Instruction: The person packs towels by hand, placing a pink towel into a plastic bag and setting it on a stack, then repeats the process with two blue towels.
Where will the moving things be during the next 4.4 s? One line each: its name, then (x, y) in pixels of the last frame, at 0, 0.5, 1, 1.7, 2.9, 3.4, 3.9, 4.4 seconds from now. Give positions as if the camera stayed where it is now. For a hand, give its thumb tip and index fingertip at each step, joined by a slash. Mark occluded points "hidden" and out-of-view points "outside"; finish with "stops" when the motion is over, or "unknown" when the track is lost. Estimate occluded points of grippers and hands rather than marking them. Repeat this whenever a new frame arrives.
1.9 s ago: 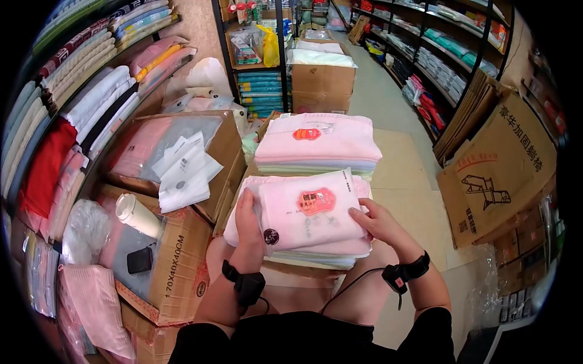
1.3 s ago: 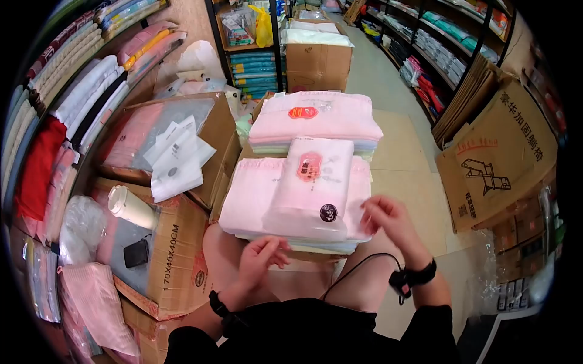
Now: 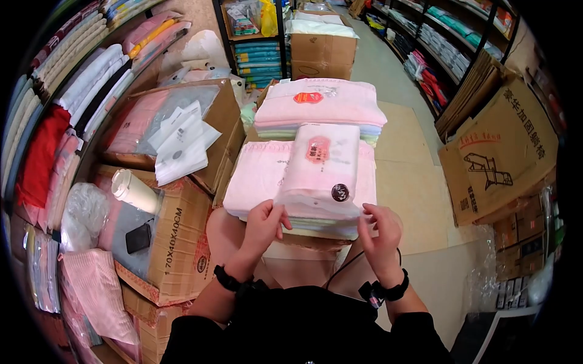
pink towel packed in a plastic bag: (321, 172) (322, 176) (324, 182) (323, 181) (319, 182) (319, 183) (327, 179) (332, 181)
left hand: (283, 206)/(284, 214) (295, 228)/(296, 238) (300, 220)/(310, 221) (293, 213)/(304, 220) (334, 230)/(336, 225) (319, 225)/(318, 222) (289, 224)/(291, 227) (331, 240)/(335, 244)
right hand: (360, 218)/(366, 205) (353, 215)/(361, 188) (359, 230)/(361, 222) (357, 215)/(347, 227) (344, 232)/(345, 240) (345, 233)/(345, 239) (369, 215)/(366, 224) (336, 234)/(332, 237)

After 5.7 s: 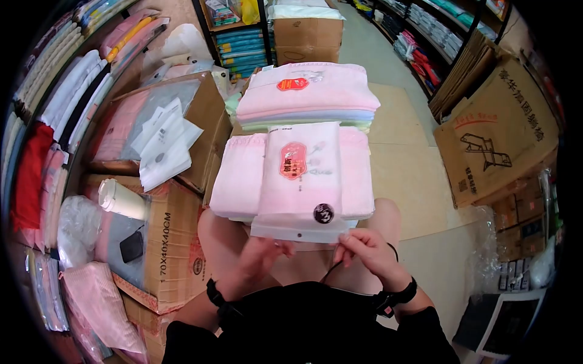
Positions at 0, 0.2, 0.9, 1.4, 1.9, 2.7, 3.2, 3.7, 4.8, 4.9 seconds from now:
pink towel packed in a plastic bag: (300, 180) (292, 179) (321, 171) (315, 179) (302, 189) (301, 175) (263, 101) (176, 64) stops
pink towel: (282, 176) (282, 176) (282, 176) (282, 176) (282, 176) (282, 176) (282, 176) (282, 176) (323, 104) (345, 79)
left hand: (282, 235)/(291, 234) (307, 235)/(313, 230) (258, 222)/(267, 230) (307, 238)/(315, 262) (293, 254)/(293, 275) (277, 220)/(274, 193) (200, 148)/(207, 125) (199, 172)/(198, 171) (297, 166)/(271, 115) (292, 163)/(268, 129)
right hand: (344, 234)/(333, 246) (319, 243)/(312, 256) (375, 203)/(364, 220) (319, 234)/(317, 246) (370, 207)/(361, 225) (331, 220)/(341, 168) (287, 87)/(288, 56) (331, 147)/(316, 140) (323, 111)/(328, 86) (353, 77)/(349, 70)

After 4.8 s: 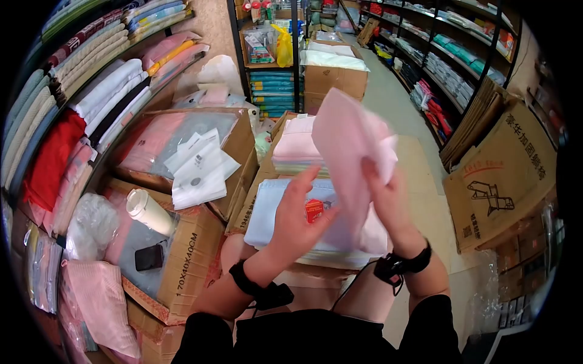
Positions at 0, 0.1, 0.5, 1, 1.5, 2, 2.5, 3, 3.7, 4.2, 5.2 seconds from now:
pink towel: (355, 159) (376, 142) (358, 172) (328, 209) (347, 208) (329, 202) (323, 205) (327, 201) (329, 207) (328, 207) (326, 203)
left hand: (337, 207)/(324, 167) (329, 204)/(309, 175) (289, 191)/(286, 180) (263, 220)/(268, 214) (333, 241)/(342, 218) (325, 245)/(326, 220) (301, 231)/(306, 204) (317, 244)/(330, 219) (304, 237)/(299, 241) (326, 235)/(333, 240) (320, 228)/(314, 215)
right hand: (359, 167)/(363, 147) (385, 145)/(382, 137) (420, 180)/(420, 163) (391, 227)/(389, 215) (381, 231)/(381, 219) (344, 240)/(339, 219) (343, 240)/(335, 220) (337, 245)/(332, 223) (335, 210)/(330, 196) (338, 213)/(334, 199) (348, 210)/(355, 184)

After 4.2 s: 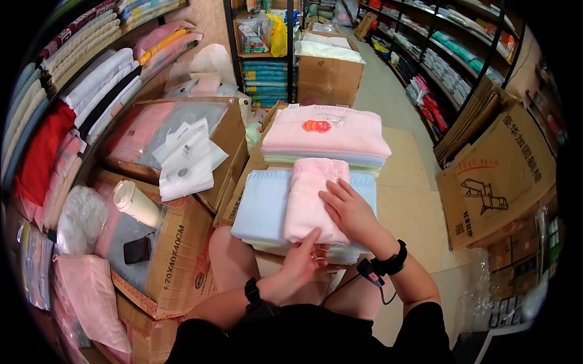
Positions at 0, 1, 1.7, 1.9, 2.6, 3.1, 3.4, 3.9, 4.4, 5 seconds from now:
pink towel: (318, 200) (311, 196) (347, 205) (329, 207) stops
frosted plastic bag: hidden hidden hidden hidden (180, 173) (180, 173) (180, 172) (220, 155) (322, 210) (313, 215)
left hand: (315, 230)/(323, 235) (308, 223)/(302, 208) (302, 201)/(305, 180) (295, 202)/(293, 192) (310, 229)/(307, 200) (267, 206)/(262, 187) (208, 171)/(203, 166) (228, 178)/(228, 176) (285, 217)/(275, 213) (206, 194)/(213, 197)
right hand: (328, 207)/(324, 193) (338, 204)/(346, 177) (385, 207)/(384, 188) (357, 204)/(362, 192) (319, 241)/(320, 206) (333, 240)/(341, 197) (335, 232)/(335, 205) (323, 243)/(316, 234) (344, 224)/(335, 223) (332, 232)/(326, 229)

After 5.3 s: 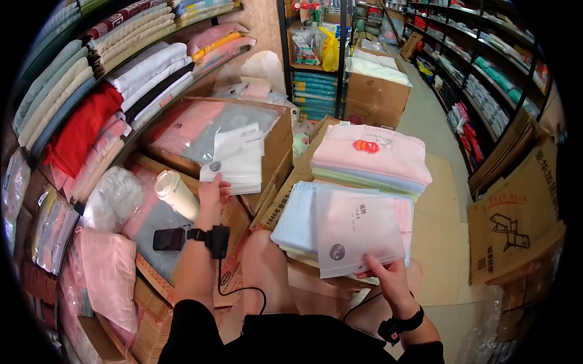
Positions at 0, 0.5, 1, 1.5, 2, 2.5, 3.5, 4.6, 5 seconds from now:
frosted plastic bag: (360, 231) (355, 229) (357, 226) (356, 229) (345, 240) (347, 232) (313, 253) (278, 233) (285, 229)
left hand: (220, 170)/(222, 176) (332, 262)/(326, 255) (356, 268)/(351, 263) (351, 274)/(348, 275) (326, 235)/(320, 238) (318, 232)/(315, 228) (332, 297)/(337, 292) (269, 252)/(267, 250) (278, 250)/(275, 249)
right hand: (369, 256)/(366, 249) (366, 253)/(357, 253) (364, 263)/(359, 262) (360, 268)/(355, 268) (356, 279)/(361, 288) (370, 264)/(376, 270) (315, 257)/(297, 237) (360, 214)/(363, 198) (349, 240)/(348, 207)

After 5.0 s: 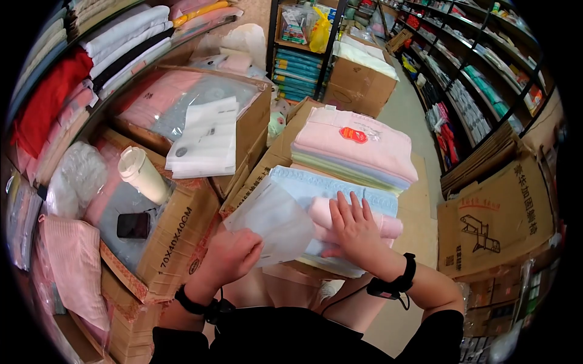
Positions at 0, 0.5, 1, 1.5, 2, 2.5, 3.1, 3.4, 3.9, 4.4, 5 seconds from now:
pink towel: (353, 223) (350, 205) (406, 264) (374, 252) (373, 249) (370, 247) (372, 249) (367, 246) (366, 243) (356, 235) (353, 242)
frosted plastic bag: (271, 225) (284, 215) (340, 206) (325, 214) (332, 198) (345, 193) (339, 210) (328, 214) (315, 204) (320, 212) (325, 209)
left hand: (260, 246)/(257, 245) (264, 230)/(263, 229) (344, 224)/(343, 220) (357, 237)/(354, 233) (345, 240)/(348, 236) (333, 236)/(321, 230) (344, 247)/(338, 248) (348, 251)/(343, 250) (346, 262)/(348, 255) (355, 243)/(354, 232) (335, 236)/(335, 226)
right hand: (334, 234)/(336, 199) (352, 227)/(348, 188) (424, 293)/(420, 250) (377, 270)/(381, 233) (368, 264)/(377, 228) (380, 254)/(388, 215) (381, 247)/(385, 212) (372, 256)/(386, 209) (372, 241)/(379, 201) (350, 245)/(357, 196) (367, 271)/(373, 243)

